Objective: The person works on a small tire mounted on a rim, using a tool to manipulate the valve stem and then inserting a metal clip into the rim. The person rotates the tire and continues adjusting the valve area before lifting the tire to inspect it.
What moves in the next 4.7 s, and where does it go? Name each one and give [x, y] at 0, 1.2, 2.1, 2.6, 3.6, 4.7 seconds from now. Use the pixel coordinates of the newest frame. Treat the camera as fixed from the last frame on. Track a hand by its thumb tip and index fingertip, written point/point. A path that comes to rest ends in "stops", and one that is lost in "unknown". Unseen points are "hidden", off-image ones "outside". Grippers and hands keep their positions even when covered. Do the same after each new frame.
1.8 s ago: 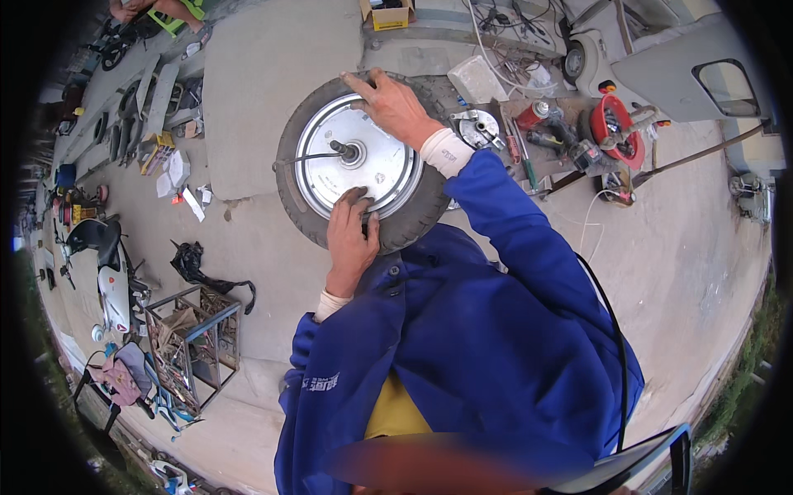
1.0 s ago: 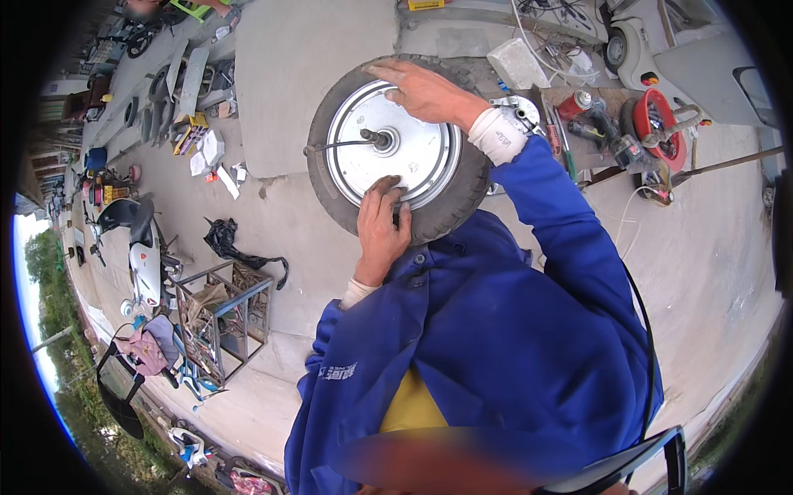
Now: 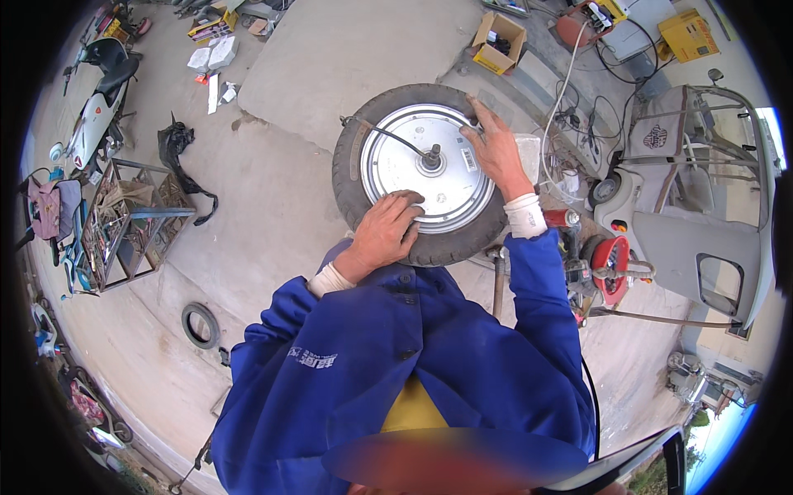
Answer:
small dark metal hand tool: [475, 126] [488, 126] [414, 106] [403, 113] [400, 119] [395, 121]
left hand: [415, 226]/[420, 212] [415, 227]/[423, 211] [430, 244]/[435, 213] [432, 245]/[439, 215] [434, 241]/[440, 211] [431, 236]/[439, 207]
right hand: [466, 131]/[470, 98] [477, 123]/[481, 105] [412, 107]/[410, 96] [402, 118]/[399, 108] [397, 113]/[414, 102] [393, 115]/[408, 104]

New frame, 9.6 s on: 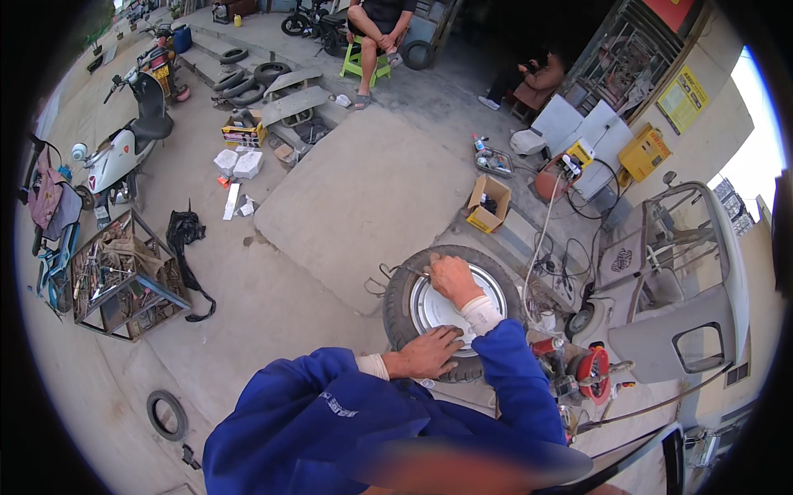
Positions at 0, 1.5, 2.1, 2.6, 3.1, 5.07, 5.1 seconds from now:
small dark metal hand tool: [429, 271] [430, 271] [430, 270] [446, 255] [432, 300] [424, 292] [424, 292]
left hand: [455, 365]/[464, 341] [454, 366]/[461, 343] [453, 366]/[462, 343] [452, 368]/[459, 347] [456, 372]/[460, 352] [452, 374]/[460, 362] [450, 375]/[459, 363]
right hand: [427, 270]/[436, 265] [427, 269]/[437, 264] [427, 271]/[438, 266] [438, 253]/[449, 251] [436, 303]/[441, 295] [422, 293]/[433, 282] [422, 291]/[434, 282]

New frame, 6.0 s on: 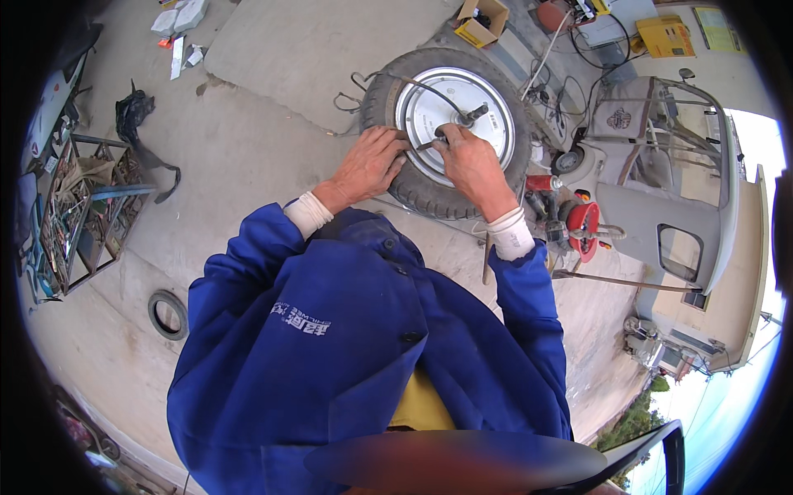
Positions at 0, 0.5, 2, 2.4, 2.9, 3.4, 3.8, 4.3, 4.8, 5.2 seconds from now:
small dark metal hand tool: [431, 142] [419, 145] [473, 158] [474, 167] [464, 167] [448, 169] [446, 165] [451, 164] [469, 163] [496, 176]
left hand: [401, 161]/[407, 146] [405, 157]/[412, 140] [421, 159]/[419, 152] [433, 161]/[439, 155] [432, 159]/[443, 153] [431, 161]/[442, 154] [433, 173]/[442, 161] [432, 170]/[441, 163] [434, 171]/[443, 157] [442, 178]/[452, 157]
right hand: [436, 145]/[443, 136] [423, 150]/[430, 138] [475, 161]/[482, 155] [475, 171]/[483, 163] [465, 171]/[475, 165] [450, 176]/[465, 172] [445, 177]/[460, 165] [448, 173]/[461, 163] [466, 166]/[478, 157] [490, 181]/[500, 175]

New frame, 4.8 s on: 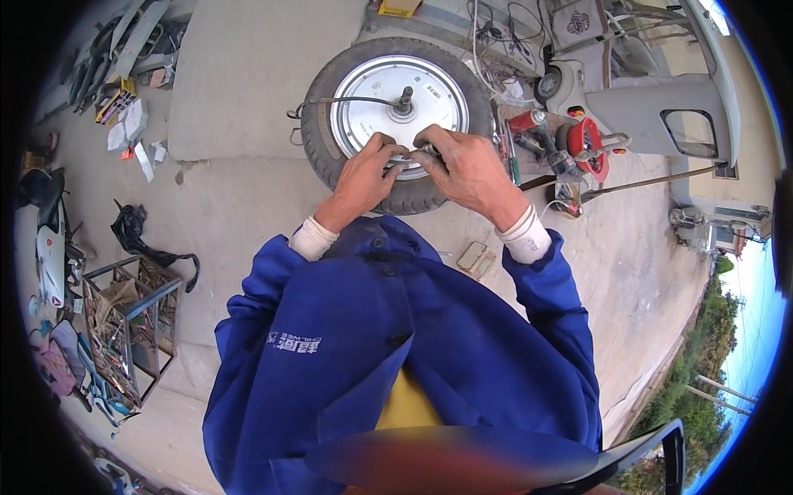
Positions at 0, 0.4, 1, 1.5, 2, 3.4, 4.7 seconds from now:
small dark metal hand tool: [419, 151] [460, 146] [422, 153] [431, 150] [423, 152] [461, 112] [457, 101]
left hand: [399, 168]/[402, 150] [411, 170]/[410, 146] [413, 171]/[413, 146] [418, 173]/[416, 150] [415, 170]/[414, 149] [411, 167]/[412, 151] [410, 163]/[409, 150]
right hand: [417, 155]/[426, 140] [455, 154]/[464, 142] [436, 153]/[441, 138] [431, 153]/[434, 135] [432, 155]/[431, 138] [458, 117]/[467, 104] [450, 107]/[463, 94]

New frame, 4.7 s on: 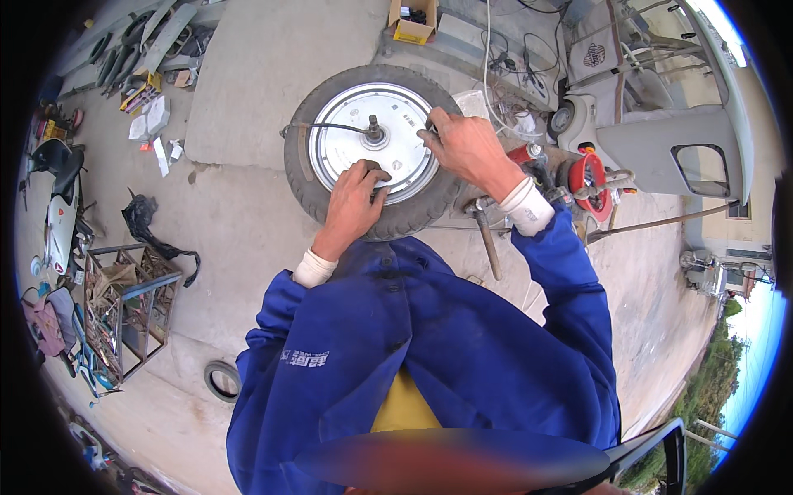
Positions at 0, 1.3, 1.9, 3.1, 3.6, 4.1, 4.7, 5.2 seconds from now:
small dark metal hand tool: [430, 130] [425, 114] [424, 109] [426, 114] [426, 88] [416, 92] [403, 90] [395, 90]
right hand: [422, 135]/[437, 123] [420, 119]/[430, 104] [415, 116]/[428, 98] [416, 117]/[429, 101] [423, 89]/[435, 78] [415, 92]/[423, 82] [402, 92]/[415, 78] [396, 88]/[405, 76]

